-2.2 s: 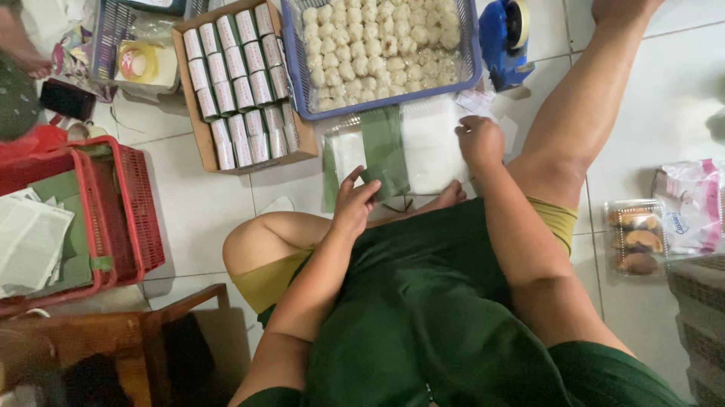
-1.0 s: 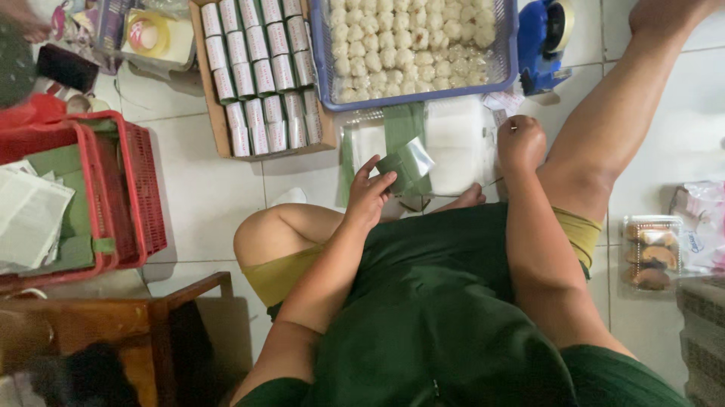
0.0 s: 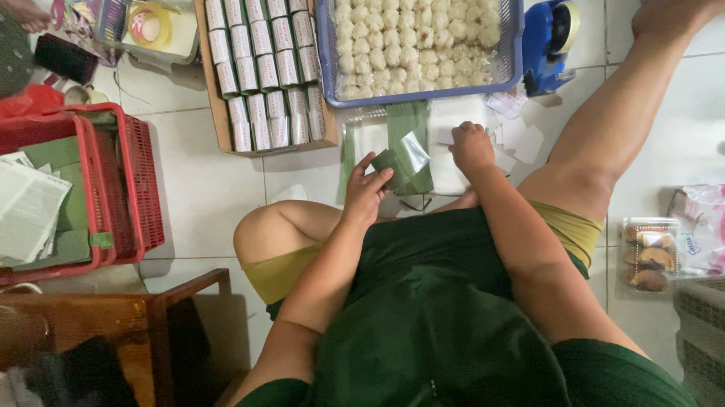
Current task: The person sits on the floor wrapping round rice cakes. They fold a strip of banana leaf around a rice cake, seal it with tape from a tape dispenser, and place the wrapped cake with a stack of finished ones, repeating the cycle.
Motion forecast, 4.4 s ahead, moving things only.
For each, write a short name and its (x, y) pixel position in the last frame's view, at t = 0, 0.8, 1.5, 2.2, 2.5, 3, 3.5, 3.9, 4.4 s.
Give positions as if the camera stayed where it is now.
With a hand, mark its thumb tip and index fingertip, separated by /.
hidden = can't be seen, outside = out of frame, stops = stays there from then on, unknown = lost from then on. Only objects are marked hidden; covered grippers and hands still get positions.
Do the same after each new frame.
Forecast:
leaf-wrapped rice cake: (397, 164) (396, 164) (397, 162) (405, 168) (405, 168) (401, 171) (402, 171) (401, 171) (416, 187)
printed paper label: hidden hidden (462, 133) (417, 163) (420, 162) (406, 169) (403, 168) (401, 169) (418, 188)
left hand: (387, 172)/(374, 155) (387, 172)/(375, 155) (388, 170)/(376, 153) (395, 172)/(381, 149) (397, 173)/(381, 147) (399, 174)/(381, 147) (401, 174)/(382, 146) (402, 175)/(381, 148) (417, 186)/(413, 173)
right hand: (448, 147)/(452, 136) (448, 147)/(455, 135) (467, 136)/(467, 128) (425, 164)/(428, 168) (425, 164)/(428, 166) (415, 172)/(419, 169) (411, 174)/(415, 170) (413, 174)/(416, 161) (448, 163)/(449, 138)

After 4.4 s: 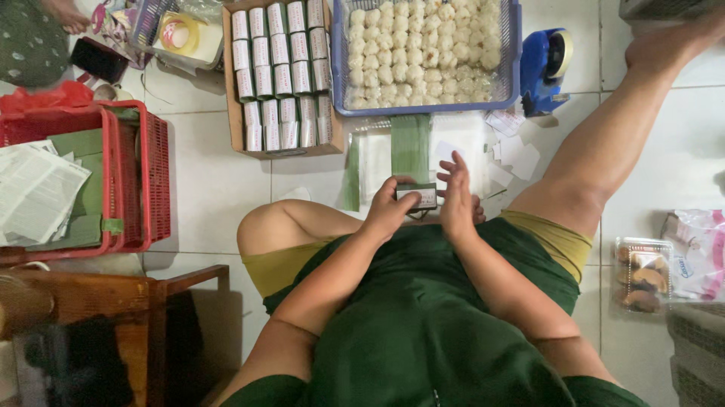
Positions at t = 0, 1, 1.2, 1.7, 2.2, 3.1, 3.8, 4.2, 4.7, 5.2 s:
leaf-wrapped rice cake: (416, 197) (412, 202) (411, 202) (410, 202) (410, 204) (420, 206) (421, 196) (416, 197) (403, 201) (404, 187)
left hand: (417, 195)/(414, 183) (411, 196)/(409, 189) (409, 196)/(408, 187) (406, 190)/(406, 185) (409, 195)/(415, 190) (428, 215)/(428, 198) (429, 199)/(422, 186) (424, 199)/(420, 186) (404, 202)/(392, 176) (406, 188)/(394, 162)
right hand: (448, 175)/(450, 152) (426, 192)/(421, 189) (425, 194)/(421, 191) (429, 215)/(428, 200) (427, 212)/(422, 189) (443, 187)/(442, 160) (446, 184)/(462, 153) (433, 184)/(444, 155) (549, 91)/(549, 96) (541, 117)/(546, 118)

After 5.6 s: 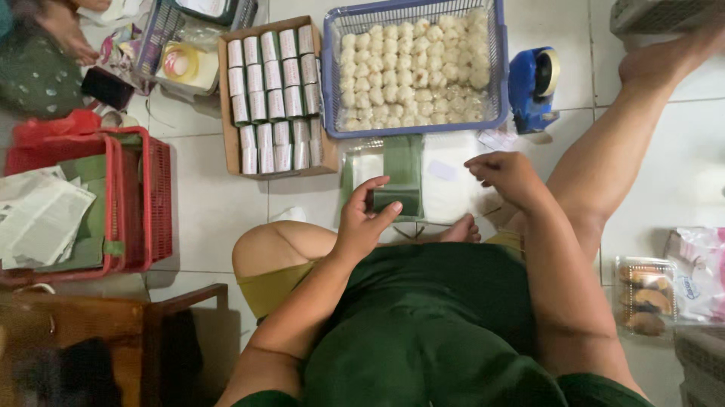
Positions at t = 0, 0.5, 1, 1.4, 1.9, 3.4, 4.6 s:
leaf-wrapped rice cake: (393, 200) (386, 203) (377, 200) (380, 203) (377, 228) (401, 232) (310, 126)
printed paper label: hidden (381, 200) (377, 198) (379, 200) hidden (400, 231) (310, 126)
left hand: (397, 207)/(388, 180) (389, 216)/(388, 206) (382, 215)/(382, 207) (380, 219)/(377, 208) (386, 235)/(385, 211) (400, 258)/(397, 206) (320, 123)/(310, 128)
right hand: (474, 170)/(469, 166) (423, 204)/(424, 174) (401, 203)/(407, 177) (398, 209)/(409, 187) (396, 236)/(394, 214) (417, 249)/(416, 210) (437, 202)/(448, 174)

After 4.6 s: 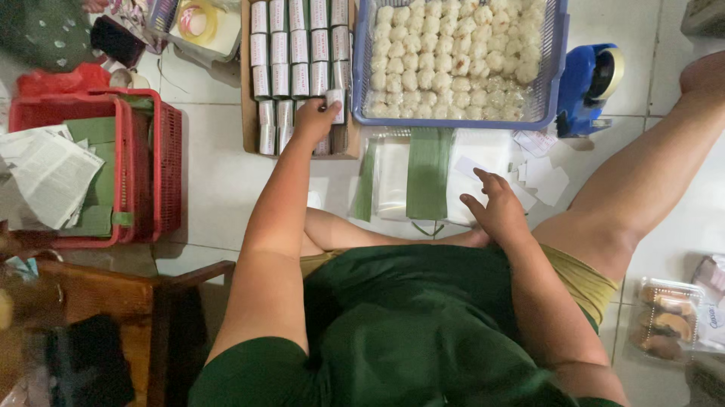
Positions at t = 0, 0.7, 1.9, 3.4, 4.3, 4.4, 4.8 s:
translucent plastic sheet: (478, 164) (478, 164) (478, 164) (502, 157) (425, 97) (426, 96) (432, 89)
left hand: (346, 102)/(333, 106) (337, 109)/(331, 111) (449, 224)/(456, 208) (431, 179)/(433, 188) (449, 201)/(446, 191) stops
right hand: (463, 199)/(477, 171) (468, 195)/(481, 174) (482, 165)/(510, 163) (543, 143)/(529, 133) (438, 59)/(437, 65) (443, 54)/(444, 62) (447, 58)/(444, 59)

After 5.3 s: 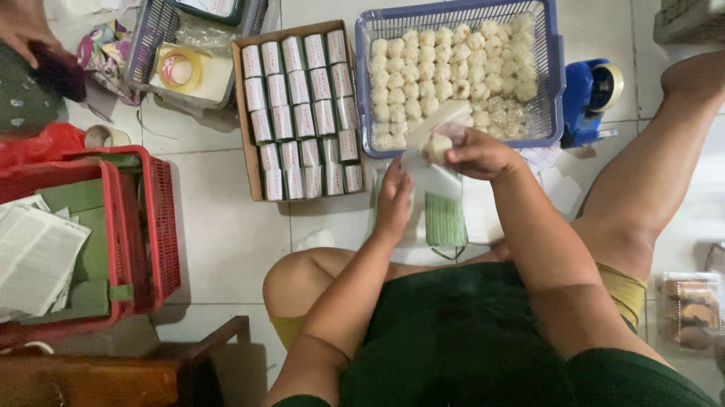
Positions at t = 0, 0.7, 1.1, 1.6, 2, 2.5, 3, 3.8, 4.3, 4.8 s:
translucent plastic sheet: (434, 154) (463, 220) (464, 235) (470, 225) (470, 229) (476, 236) (468, 234) (476, 202) (476, 199) (455, 188)
round white rice cake: (438, 147) (450, 206) (463, 226) (472, 238) (469, 234) (475, 242) (476, 225) (477, 203) (478, 200) (461, 202)
banana leaf strip: (445, 209) (445, 209) (445, 209) (445, 209) (445, 209) (445, 209) (445, 209) (446, 199) (440, 196) (486, 229)
left hand: (408, 180)/(403, 161) (426, 196)/(448, 183) (439, 232)/(470, 196) (448, 238)/(476, 216) (474, 245)/(472, 216) (473, 248)/(475, 226) (455, 218)/(459, 209) (440, 178)/(412, 159) (422, 174)/(409, 174) (451, 210)/(455, 193)
right hand: (450, 156)/(430, 135) (476, 212)/(490, 178) (490, 283)/(482, 271) (489, 217)/(495, 204) (494, 227)/(486, 202) (499, 237)/(489, 190) (487, 234)/(481, 225) (479, 200)/(470, 197) (487, 198)/(476, 189) (468, 206)/(468, 189)

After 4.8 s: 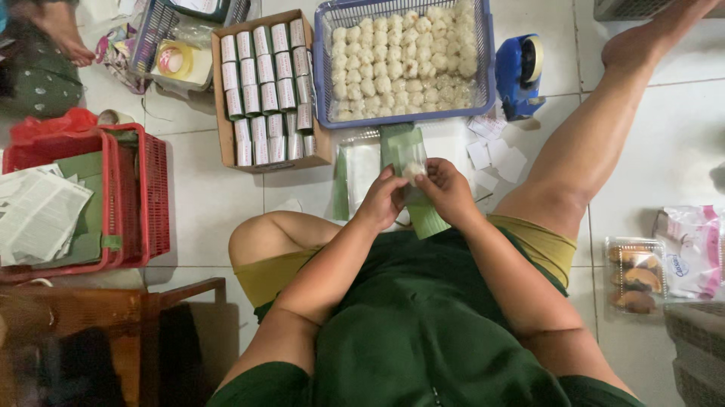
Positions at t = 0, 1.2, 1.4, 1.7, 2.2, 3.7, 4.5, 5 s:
translucent plastic sheet: (410, 162) (413, 184) (417, 182) hidden hidden hidden hidden hidden
round white rice cake: (413, 173) (412, 199) (418, 193) hidden hidden hidden hidden hidden
banana leaf strip: (415, 184) (397, 209) (403, 197) (408, 193) (406, 201) (414, 194) (419, 183) (419, 185)
left hand: (403, 180)/(408, 165) (412, 196)/(417, 190) (417, 198)/(423, 188) (423, 195)/(428, 190) (423, 199)/(423, 200) (394, 188)/(389, 171) (365, 175)/(365, 149) (415, 187)/(406, 182)
right hand: (419, 176)/(421, 162) (423, 229)/(399, 215) (420, 214)/(435, 208) (424, 198)/(443, 191) (434, 197)/(437, 183) (432, 197)/(426, 193) (431, 192)/(421, 191) (428, 190)/(422, 182)

